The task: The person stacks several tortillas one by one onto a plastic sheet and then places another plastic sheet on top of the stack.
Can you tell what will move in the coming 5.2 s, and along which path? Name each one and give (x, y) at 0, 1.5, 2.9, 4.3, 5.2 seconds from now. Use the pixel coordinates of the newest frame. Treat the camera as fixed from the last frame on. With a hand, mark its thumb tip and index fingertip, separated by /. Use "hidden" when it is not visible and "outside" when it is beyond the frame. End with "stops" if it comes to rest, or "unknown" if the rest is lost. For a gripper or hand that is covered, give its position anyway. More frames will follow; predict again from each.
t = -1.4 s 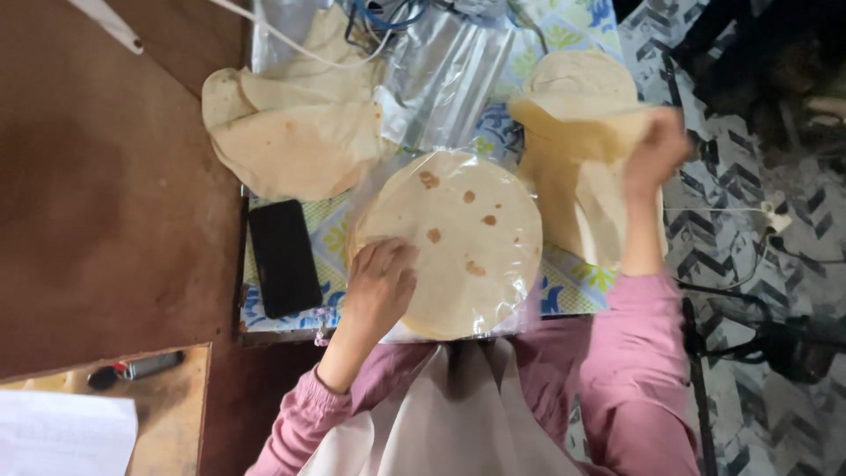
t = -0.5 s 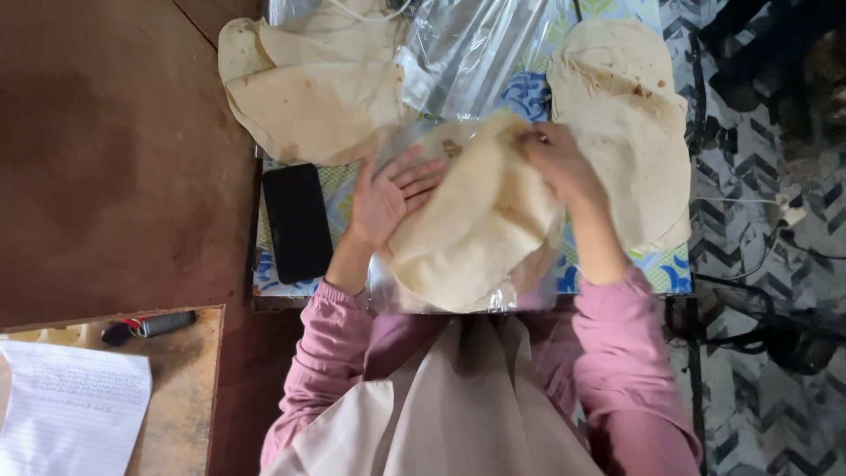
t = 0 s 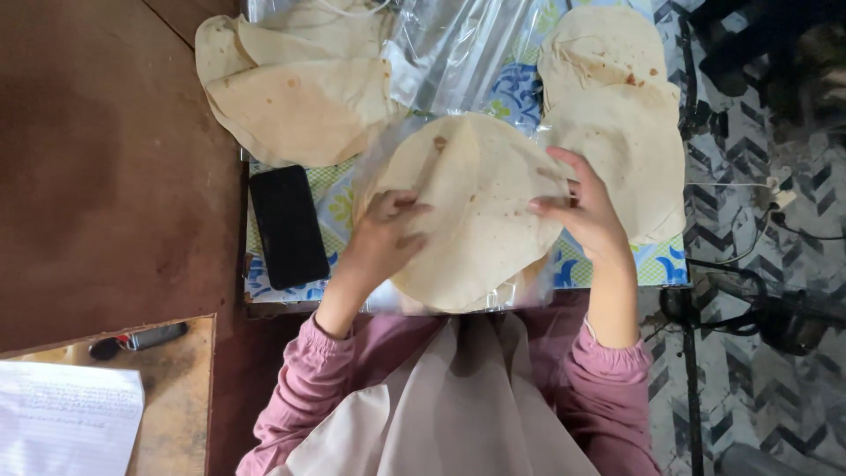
clear plastic sheet: hidden hidden (395, 129) (464, 209) (472, 211)
left hand: (424, 249)/(431, 214) (417, 237)/(405, 203) (405, 258)/(397, 217) (387, 270)/(379, 265) (452, 245)/(418, 178)
right hand: (532, 212)/(546, 155) (536, 260)/(569, 195) (402, 90)/(408, 91) (556, 253)/(561, 256) (524, 229)/(561, 174)

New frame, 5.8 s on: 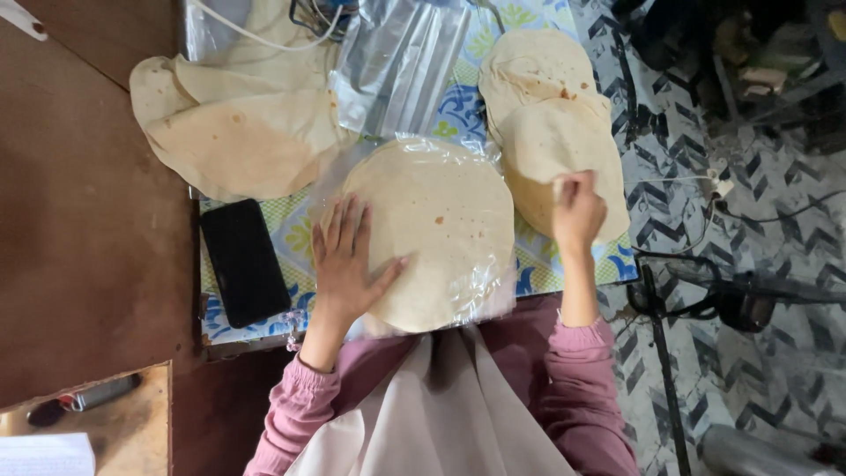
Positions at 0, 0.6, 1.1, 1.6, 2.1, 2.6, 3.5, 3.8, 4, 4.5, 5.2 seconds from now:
pale tortilla with faint spots: (562, 165) (479, 192) (420, 222) (410, 221) (413, 222) (267, 138) (206, 118) stops
tortilla with a large dark burn mark: (538, 71) (538, 71) (538, 71) (538, 71) (538, 71) (538, 71) (531, 87) (564, 86) (623, 102) (422, 188) (401, 219)
left hand: (404, 261)/(365, 204) (379, 226)/(397, 216) (368, 226)/(359, 201) (349, 240)/(323, 248) (352, 236)/(326, 243) (200, 99)/(161, 76) (408, 277)/(411, 242) (408, 280)/(413, 244) (410, 278)/(414, 243) (312, 238)/(365, 198) (347, 223)/(331, 221)
right hand: (564, 183)/(562, 180) (633, 144)/(606, 119) (486, 204)/(492, 187) (488, 213)/(502, 195) (492, 218)/(505, 197) (498, 223)/(501, 202) (497, 127)/(495, 112) (588, 104)/(577, 114) (687, 101)/(676, 94) (596, 104)/(596, 118) (484, 206)/(499, 173)

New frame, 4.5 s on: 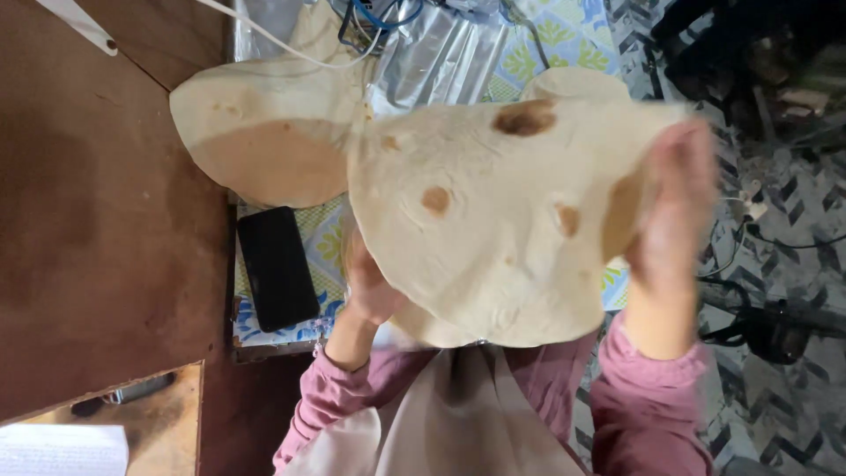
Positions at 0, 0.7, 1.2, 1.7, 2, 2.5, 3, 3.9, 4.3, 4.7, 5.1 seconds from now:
tortilla with a large dark burn mark: (496, 218) (450, 238) (448, 237) (442, 256) stops
clear plastic sheet: hidden hidden hidden hidden hidden hidden (433, 98) (679, 82) (480, 246) (448, 267) (442, 262)
left hand: (359, 250)/(411, 212) (388, 235)/(372, 232) (377, 255)/(359, 257) (403, 254)/(391, 220) (441, 235)/(434, 202) (408, 118)/(412, 102) (427, 109)/(406, 86) (379, 106)/(379, 86) (429, 305)/(429, 161) (377, 294)/(380, 292) (349, 254)/(353, 244)
right hand: (662, 136)/(660, 150) (524, 225)/(542, 193) (532, 227)/(547, 204) (505, 240)/(520, 209) (452, 278)/(463, 220) (447, 277)/(459, 225) (481, 200)/(478, 193) (653, 123)/(651, 123) (489, 324)/(468, 299) (545, 242)/(522, 245) (540, 242)/(538, 238)

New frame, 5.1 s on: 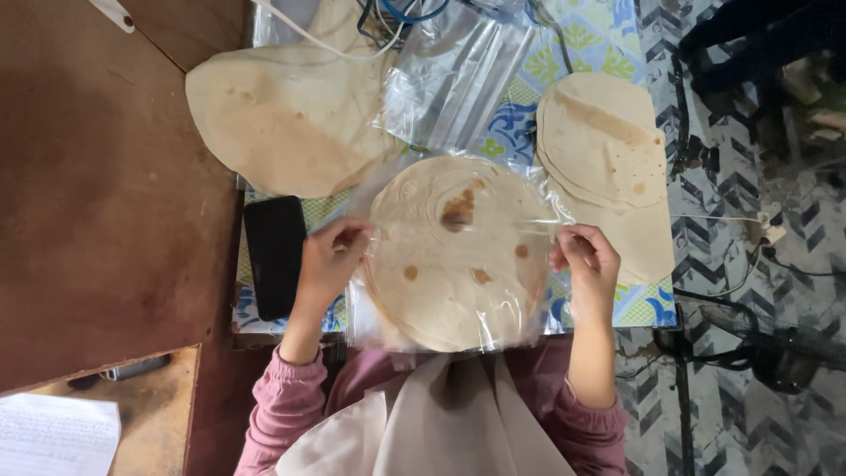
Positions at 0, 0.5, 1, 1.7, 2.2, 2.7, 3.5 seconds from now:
clear plastic sheet: (459, 251) (459, 249) (457, 254) (456, 240) (454, 243) (460, 248) (474, 267)
left hand: (366, 236)/(370, 226) (376, 218)/(361, 181) (371, 212)/(352, 183) (369, 289)/(349, 251) (371, 290)/(354, 267) (365, 281)/(363, 281) (370, 278)/(361, 267)
right hand: (559, 239)/(557, 235) (563, 211)/(556, 214) (557, 207)/(556, 192) (545, 292)/(560, 245) (537, 294)/(553, 248) (546, 294)/(556, 254) (536, 300)/(549, 263)

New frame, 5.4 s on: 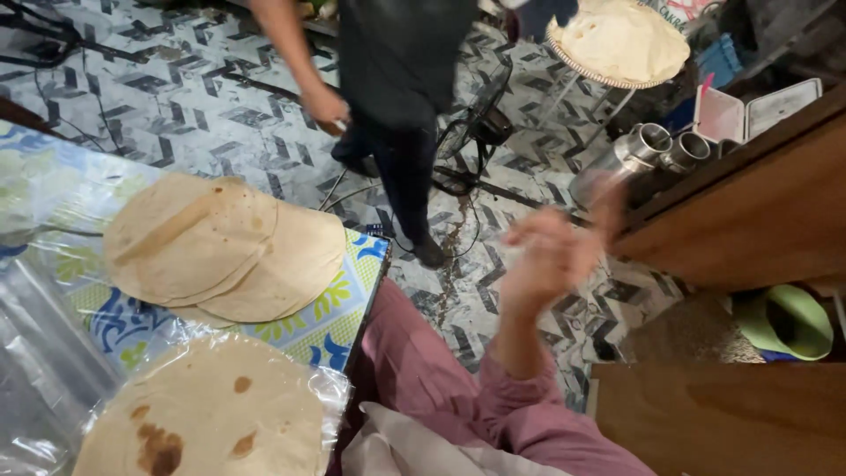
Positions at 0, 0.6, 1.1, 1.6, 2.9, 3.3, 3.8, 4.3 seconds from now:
clear plastic sheet: (214, 420) (207, 420) (224, 443) (217, 426) (216, 435) (215, 430) (223, 415) (225, 423)
right hand: (544, 222)/(594, 199) (248, 353)/(252, 346) (266, 335)/(270, 335) (277, 301)/(287, 300) (310, 322)/(313, 313) (265, 297)/(269, 292) (231, 280)/(220, 280) (225, 331)/(194, 301)

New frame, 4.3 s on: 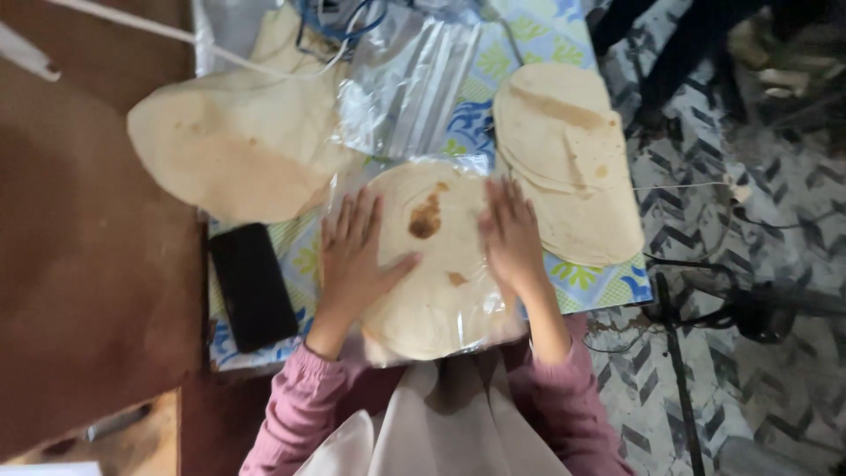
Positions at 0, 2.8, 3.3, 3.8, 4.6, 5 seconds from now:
tortilla with a brown streak and spots: (559, 130) (631, 81) hidden hidden (416, 275) (415, 271)
clear plastic sheet: (427, 258) (392, 265) (392, 265) (392, 265) hidden hidden
right hand: (482, 214)/(496, 177) (633, 60)/(619, 54) unknown

